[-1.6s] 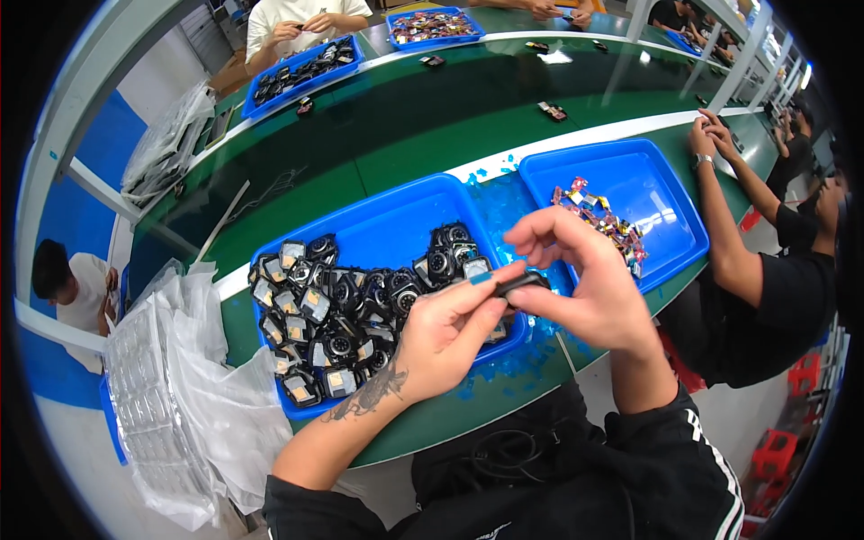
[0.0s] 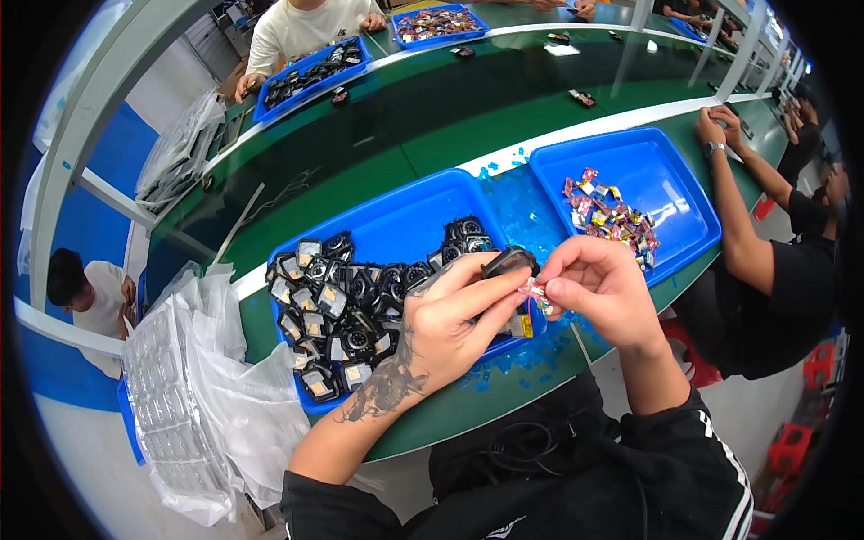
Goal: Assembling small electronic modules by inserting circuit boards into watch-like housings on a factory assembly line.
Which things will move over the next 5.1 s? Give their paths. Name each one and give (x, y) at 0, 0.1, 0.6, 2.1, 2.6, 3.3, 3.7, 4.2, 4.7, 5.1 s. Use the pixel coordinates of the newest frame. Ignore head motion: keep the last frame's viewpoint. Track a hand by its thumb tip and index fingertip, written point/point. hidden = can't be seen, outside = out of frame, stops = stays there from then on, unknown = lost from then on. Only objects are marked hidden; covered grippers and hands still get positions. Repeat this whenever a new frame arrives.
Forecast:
black watch housing: (508, 263) (513, 270) (513, 275) (451, 131) (481, 121) stops
red circuit board with battery: (537, 293) (537, 298) (520, 272) (441, 128) (475, 118) stops
black watch housing: hidden hidden hidden hidden hidden (433, 245) (468, 260) (471, 253) (488, 273) (486, 270)
red circuit board with battery: hidden hidden hidden hidden hidden hidden hidden (572, 293) (532, 296) (531, 308)
left hand: (511, 298)/(523, 272) (508, 303)/(519, 281) (515, 296)/(512, 258) (591, 419)/(611, 351) (586, 420)/(617, 342) (416, 223)/(446, 218) (479, 260)/(478, 234) (514, 293)/(518, 261) (523, 307)/(522, 297) (523, 305)/(518, 297)
right hand: (550, 284)/(542, 276) (556, 286)/(554, 284) (535, 281)/(547, 261) (456, 135)/(468, 114) (344, 262)/(340, 244) (455, 264)/(461, 250) (643, 248)/(646, 234) (601, 258)/(604, 246) (541, 283)/(546, 276) (545, 279)/(548, 274)

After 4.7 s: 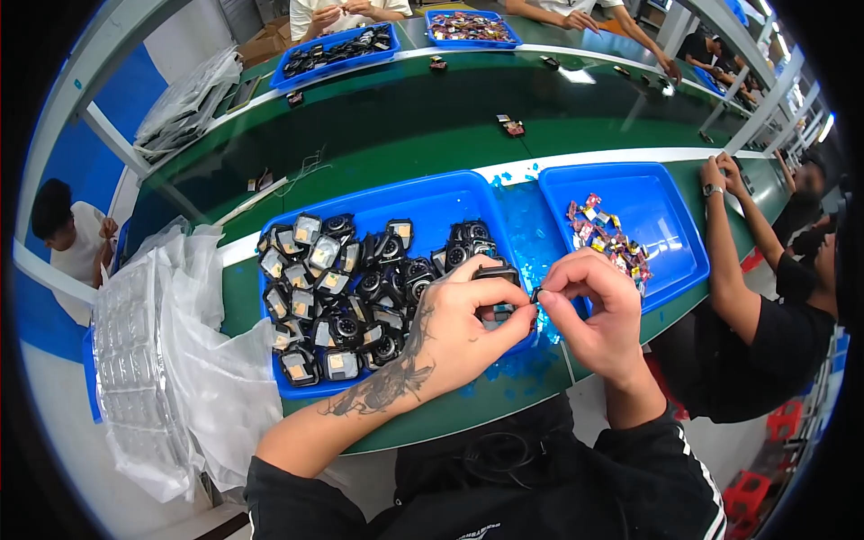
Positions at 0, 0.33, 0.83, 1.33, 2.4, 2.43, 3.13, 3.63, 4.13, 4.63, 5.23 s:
black watch housing: (494, 277) (493, 273) (490, 286) (491, 288) (506, 254) (507, 253) (501, 254) (492, 271) (505, 293) (508, 287) (515, 282)
red circuit board with battery: (535, 305) (532, 317) (524, 309) (523, 315) hidden hidden (511, 297) (517, 306) (534, 326) (524, 316) (527, 305)
left hand: (524, 315)/(524, 305) (524, 313)/(520, 305) (523, 296)/(522, 297) (527, 300)/(524, 302) (503, 284)/(512, 235) (503, 284)/(511, 236) (503, 279)/(498, 216) (504, 296)/(520, 271) (521, 319)/(525, 303) (523, 322)/(531, 300) (523, 305)/(537, 262)
right hand: (545, 294)/(552, 288) (549, 291)/(554, 286) (532, 279)/(516, 263) (543, 268)/(532, 249) (524, 271)/(524, 264) (523, 271)/(524, 264) (533, 285)/(550, 252) (538, 320)/(552, 300) (555, 306)/(561, 304) (541, 313)/(546, 291) (537, 296)/(558, 277)

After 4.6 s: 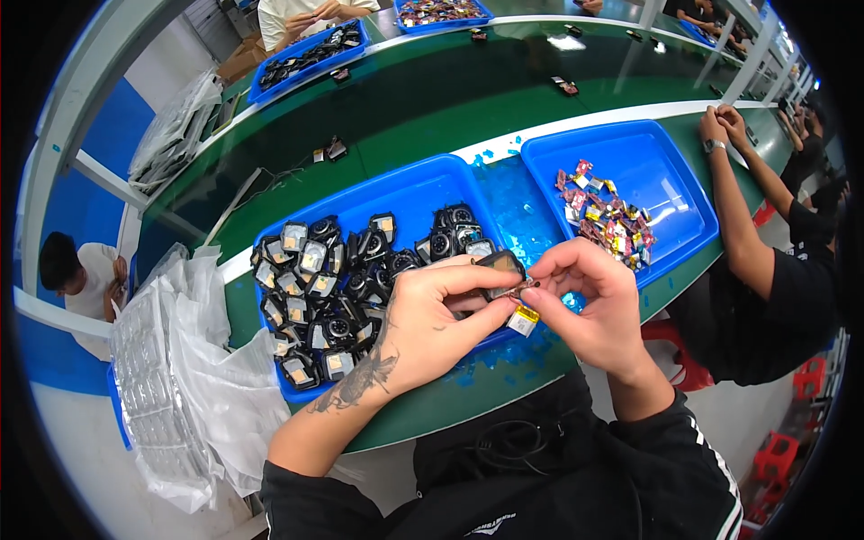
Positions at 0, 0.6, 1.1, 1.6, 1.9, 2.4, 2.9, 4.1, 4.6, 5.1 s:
black watch housing: (501, 271) (505, 266) (505, 256) (469, 120) (472, 116) (500, 104) stops
red circuit board with battery: (521, 300) (520, 288) (522, 281) (467, 117) (469, 117) (503, 104) stops
black watch housing: hidden hidden hidden hidden hidden hidden (383, 239) (445, 250) (481, 248) (463, 249)
red circuit board with battery: hidden hidden hidden hidden hidden hidden hidden (607, 185) (532, 284) (509, 271)
left hand: (509, 310)/(516, 286) (507, 292)/(517, 245) (500, 283)/(500, 226) (536, 322)/(512, 253) (582, 418)/(623, 415) (582, 438)/(607, 421) (579, 425)/(610, 401) (467, 248)/(466, 216) (525, 300)/(522, 265) (507, 280)/(508, 271)
right hand: (528, 298)/(531, 275) (524, 280)/(543, 258) (518, 272)/(529, 216) (473, 123)/(475, 102) (472, 120)/(476, 109) (307, 300)/(279, 267) (388, 251)/(366, 240) (615, 183)/(615, 173) (558, 260)/(560, 243) (525, 254)/(529, 248)

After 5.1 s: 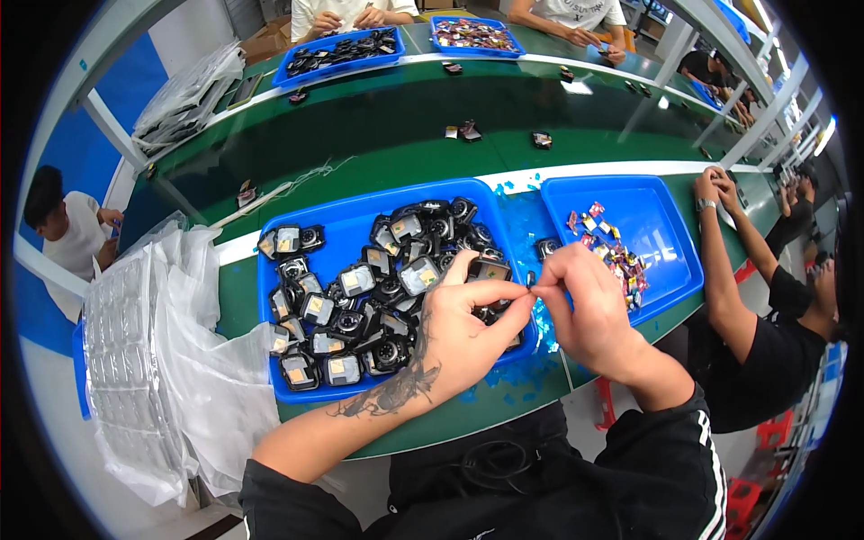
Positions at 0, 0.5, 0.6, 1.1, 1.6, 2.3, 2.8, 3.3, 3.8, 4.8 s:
black watch housing: (487, 271) (429, 232) (420, 231) (403, 231) (479, 262) (528, 254) (539, 255) (553, 268) (533, 242) (548, 288)
red circuit board with battery: (528, 297) hidden hidden hidden (516, 303) (528, 311) (532, 302) (536, 293) (540, 286) (557, 308)
black watch housing: (547, 248) (548, 248) (546, 247) (486, 219) hidden hidden hidden hidden hidden hidden
left hand: (525, 305)/(526, 297) (478, 245)/(477, 236) (475, 240)/(474, 234) (461, 230)/(461, 219) (514, 275)/(517, 273) (501, 272)/(500, 222) (512, 286)/(517, 231) (512, 298)/(521, 242) (493, 278)/(517, 253) (507, 308)/(523, 294)
right hand: (544, 284)/(551, 278) (552, 255)/(544, 237) (552, 259)/(544, 239) (488, 237)/(502, 221) (513, 243)/(495, 233) (536, 279)/(530, 264) (527, 275)/(529, 266) (524, 277)/(549, 270) (533, 296)/(540, 277) (546, 299)/(553, 281)

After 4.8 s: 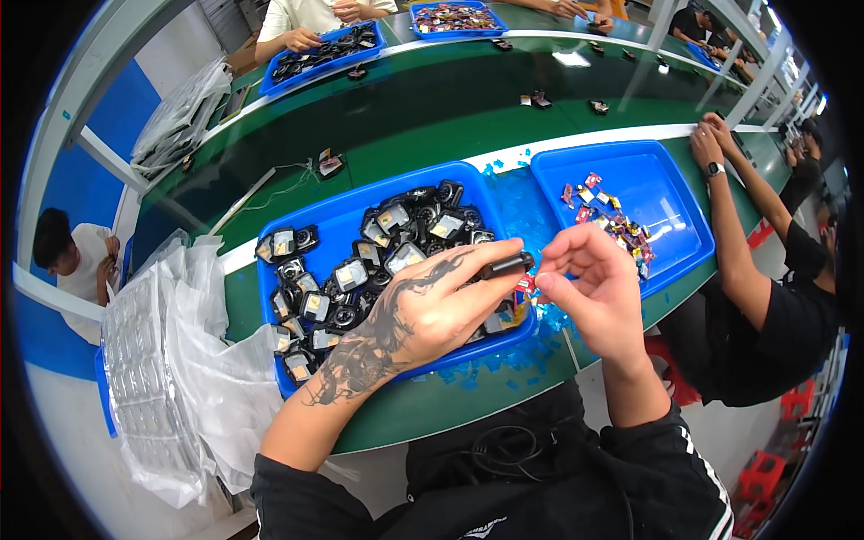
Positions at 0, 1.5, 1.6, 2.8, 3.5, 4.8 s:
black watch housing: (506, 266) (514, 262) (514, 262) (483, 130) (547, 110) (547, 110)
red circuit board with battery: (524, 288) (542, 277) (543, 276) (487, 123) (512, 125) (512, 125)
black watch housing: hidden hidden hidden hidden (451, 220) (421, 274)
left hand: (498, 289)/(513, 273) (517, 294)/(529, 259) (518, 291)/(530, 253) (292, 288)/(281, 231) (232, 448)/(135, 374) (438, 279)/(441, 248)
right hand: (539, 277)/(545, 257) (544, 282)/(550, 236) (545, 279)/(552, 233) (486, 131)/(493, 114) (457, 234)/(449, 213) (619, 185)/(625, 190)

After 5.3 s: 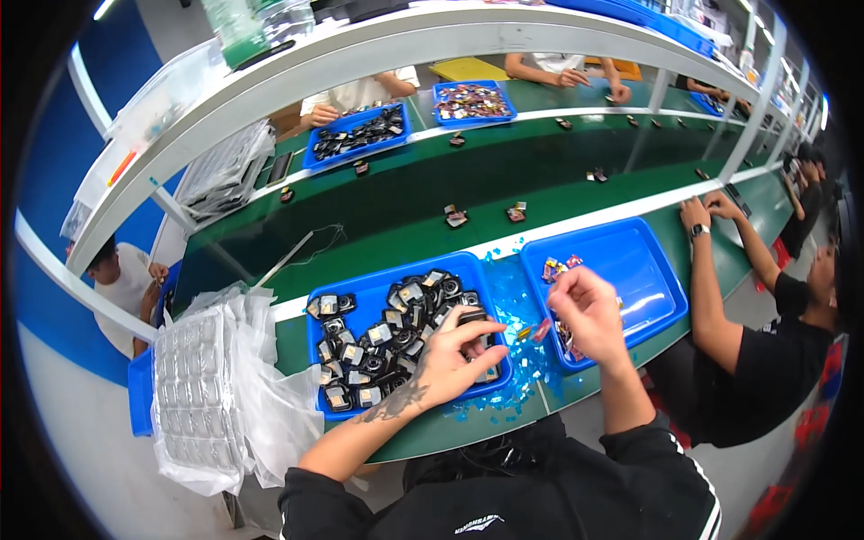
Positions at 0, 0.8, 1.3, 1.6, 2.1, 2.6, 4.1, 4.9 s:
black watch housing: (473, 321) (474, 319) (476, 318) (484, 314) (478, 301) (486, 307) (485, 312) (495, 320)
red circuit board with battery: (537, 331) hidden hidden hidden hidden hidden (496, 336) (500, 324)
left hand: (499, 354)/(504, 330) (462, 321)/(469, 330) (477, 321)/(469, 279) (481, 323)/(486, 292) (471, 316)/(472, 288) (479, 327)/(480, 294) (476, 335)/(490, 315) (492, 342)/(492, 337)
right hand: (549, 297)/(556, 295) (498, 318)/(498, 307) (518, 329)/(521, 318) (497, 327)/(494, 315) (487, 312)/(487, 303) (492, 319)/(494, 311) (504, 335)/(502, 322) (511, 328)/(520, 295)

